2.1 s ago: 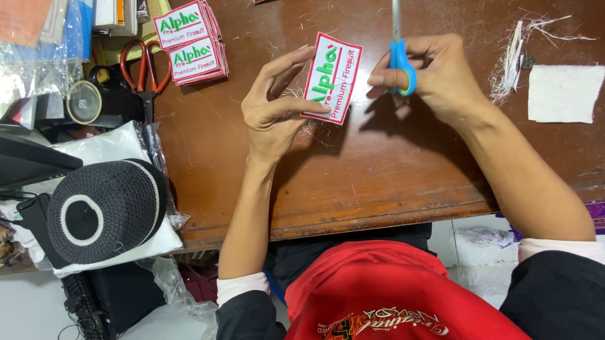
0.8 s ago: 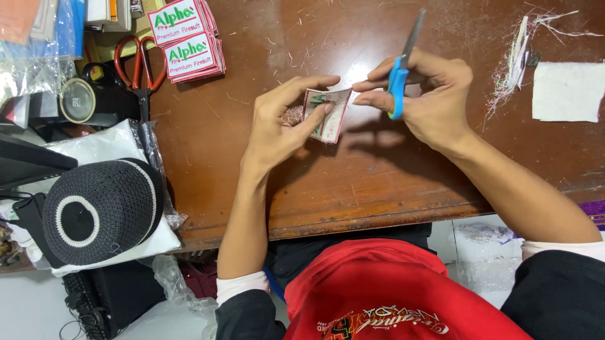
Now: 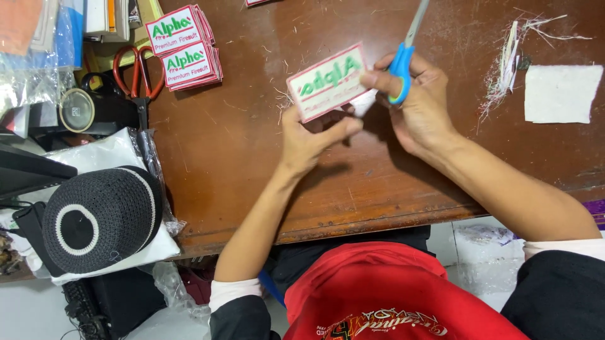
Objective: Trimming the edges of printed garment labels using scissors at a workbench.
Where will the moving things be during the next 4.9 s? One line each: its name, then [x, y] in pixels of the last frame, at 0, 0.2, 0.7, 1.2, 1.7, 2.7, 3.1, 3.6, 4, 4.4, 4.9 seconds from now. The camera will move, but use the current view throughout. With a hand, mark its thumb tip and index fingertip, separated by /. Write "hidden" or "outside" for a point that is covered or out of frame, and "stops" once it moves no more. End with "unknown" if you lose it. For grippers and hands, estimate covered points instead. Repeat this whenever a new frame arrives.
red-bordered Alpha garment label: [329, 82] [314, 95] [314, 94] [320, 100] [280, 77] [277, 86] stops
blue-handled scissors: [405, 53] [385, 66] [390, 59] [394, 54] [356, 100] [339, 120] stops
left hand: [350, 123]/[337, 86] [336, 94]/[335, 89] [335, 96]/[333, 90] [341, 100]/[339, 94] [306, 84]/[296, 78] [313, 90]/[285, 76] [312, 90]/[284, 77] [314, 91]/[285, 77] [315, 91]/[287, 76] stops
right hand: [361, 81]/[378, 69] [349, 94]/[365, 80] [353, 88]/[366, 70] [355, 78]/[372, 66] [336, 132]/[344, 116] [323, 149]/[333, 137] stops

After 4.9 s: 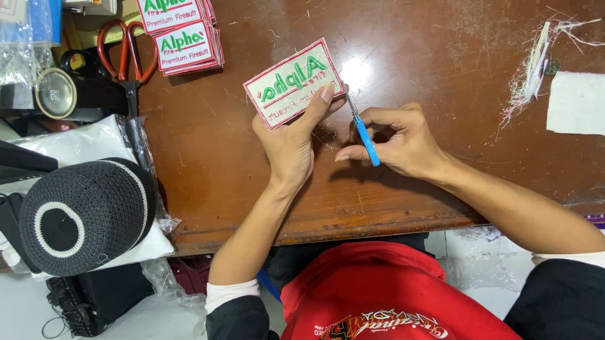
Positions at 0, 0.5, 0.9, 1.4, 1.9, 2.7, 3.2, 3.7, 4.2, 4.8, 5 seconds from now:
red-bordered Alpha garment label: [294, 83] [296, 85] [297, 86] [300, 87] [299, 87] [301, 88] stops
left hand: [336, 92]/[305, 73] [337, 93]/[305, 74] [339, 93]/[306, 74] [341, 95]/[309, 77] [342, 95]/[309, 77] [341, 96]/[309, 76] [346, 97]/[317, 80] stops
right hand: [335, 154]/[350, 142] [338, 146]/[355, 141] [335, 152]/[351, 141] [339, 146]/[355, 138] [336, 150]/[352, 141] [338, 150]/[354, 140] [341, 142]/[359, 138] stops

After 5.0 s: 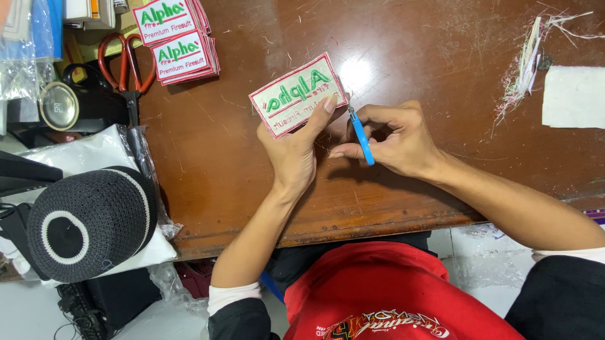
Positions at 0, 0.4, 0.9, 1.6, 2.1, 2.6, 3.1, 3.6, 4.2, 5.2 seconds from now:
red-bordered Alpha garment label: [297, 94] [295, 93] [278, 90] [279, 89] [280, 90] [279, 89] [279, 90] [281, 90] [293, 92] [299, 92]
blue-handled scissors: [354, 120] [364, 110] [349, 126] [349, 125] [349, 127] [349, 126] [348, 127] [349, 126] [377, 102] [395, 82]
left hand: [341, 100]/[311, 84] [335, 101]/[303, 81] [321, 93]/[283, 75] [320, 92]/[287, 78] [321, 92]/[290, 79] [320, 92]/[290, 79] [320, 92]/[290, 79] [322, 93]/[292, 78] [333, 96]/[307, 81] [339, 97]/[321, 82]
right hand: [335, 146]/[351, 139] [335, 137]/[351, 135] [331, 154]/[347, 144] [331, 153]/[347, 146] [331, 154]/[347, 147] [332, 154]/[347, 147] [331, 156]/[346, 147] [330, 155]/[344, 146] [344, 127]/[349, 109] [361, 101]/[364, 91]

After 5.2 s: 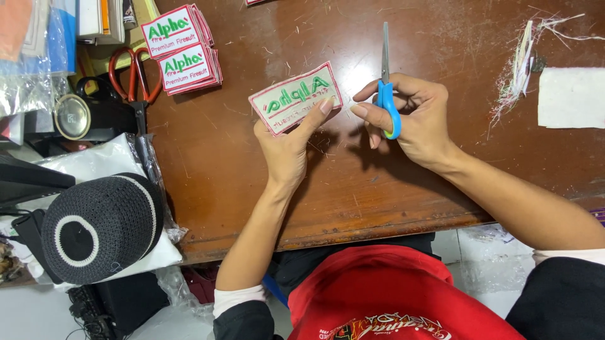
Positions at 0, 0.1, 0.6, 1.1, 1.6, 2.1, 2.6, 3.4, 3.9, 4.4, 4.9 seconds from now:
red-bordered Alpha garment label: [295, 98] [301, 109] [316, 125] [313, 112] [277, 102] [278, 101] [277, 103] [276, 104] [278, 103] [279, 105] [285, 106]
blue-handled scissors: [386, 87] [388, 87] [385, 96] [385, 93] [347, 132] stops
left hand: [333, 103]/[315, 89] [333, 108]/[323, 96] [336, 115]/[305, 72] [350, 124]/[335, 105] [322, 110]/[290, 90] [324, 110]/[289, 88] [324, 109]/[288, 89] [319, 107]/[287, 90] [321, 107]/[288, 89] [322, 108]/[292, 91] [325, 112]/[295, 94]
right hand: [354, 106]/[357, 96] [357, 105]/[359, 100] [355, 122]/[358, 118] [351, 114]/[356, 111] [326, 164]/[337, 151] [326, 161]/[338, 151] [326, 159]/[339, 151] [329, 153]/[346, 150] stops

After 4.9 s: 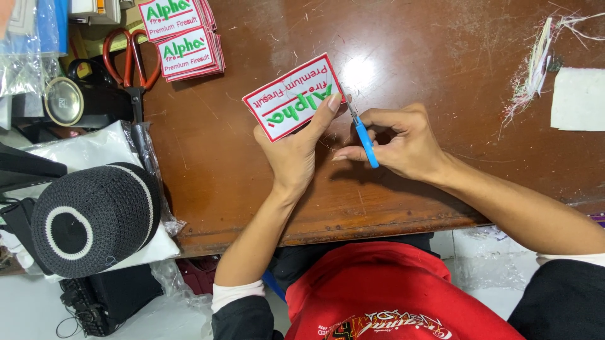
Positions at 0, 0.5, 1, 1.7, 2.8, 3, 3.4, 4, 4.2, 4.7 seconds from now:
red-bordered Alpha garment label: [294, 97] [295, 98] [294, 101] [297, 103] [299, 105] [299, 104] [291, 102] [310, 103] [330, 108] [314, 100]
blue-handled scissors: [357, 123] [358, 122] [357, 124] [357, 124] [357, 123] [357, 122] [354, 124] [412, 70] [409, 70] [413, 66]
left hand: [337, 106]/[305, 85] [341, 101]/[312, 82] [340, 96]/[316, 83] [342, 105]/[315, 86] [346, 107]/[317, 88] [345, 108]/[315, 89] [338, 100]/[311, 85] [350, 104]/[336, 93] [366, 110]/[357, 96] [351, 102]/[341, 91]
right hand: [338, 151]/[357, 144] [338, 148]/[358, 141] [337, 149]/[357, 142] [338, 152]/[358, 144] [338, 150]/[356, 140] [339, 149]/[358, 142] [336, 153]/[354, 140] [375, 93]/[375, 88] [375, 94]/[375, 95] [378, 89]/[384, 96]

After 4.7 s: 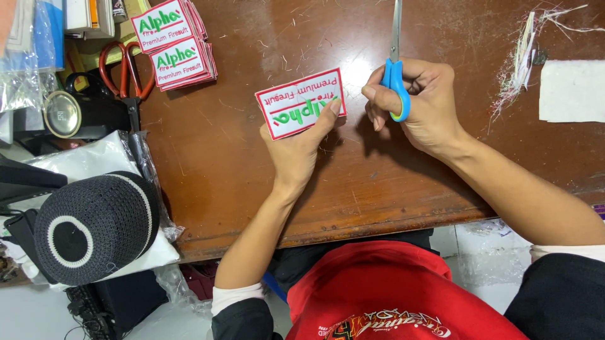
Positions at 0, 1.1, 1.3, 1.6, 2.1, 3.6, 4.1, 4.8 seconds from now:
red-bordered Alpha garment label: [301, 103] [290, 100] [289, 101] [287, 102] [287, 102] [308, 131] [325, 97] [274, 109]
blue-handled scissors: [394, 66] [345, 119] [344, 119] [344, 120] [345, 118] [378, 90] [402, 71] [341, 133]
left hand: [336, 104]/[327, 94] [331, 100]/[315, 95] [333, 100]/[318, 92] [332, 100]/[312, 89] [337, 105]/[314, 91] [333, 118]/[324, 104] [278, 108]/[326, 80] [314, 97]/[295, 90]
right hand: [362, 90]/[369, 97] [324, 143]/[339, 135] [324, 144]/[340, 138] [327, 146]/[342, 139] [327, 142]/[344, 138] [355, 112]/[348, 109] [369, 95]/[371, 96] [323, 160]/[334, 147]

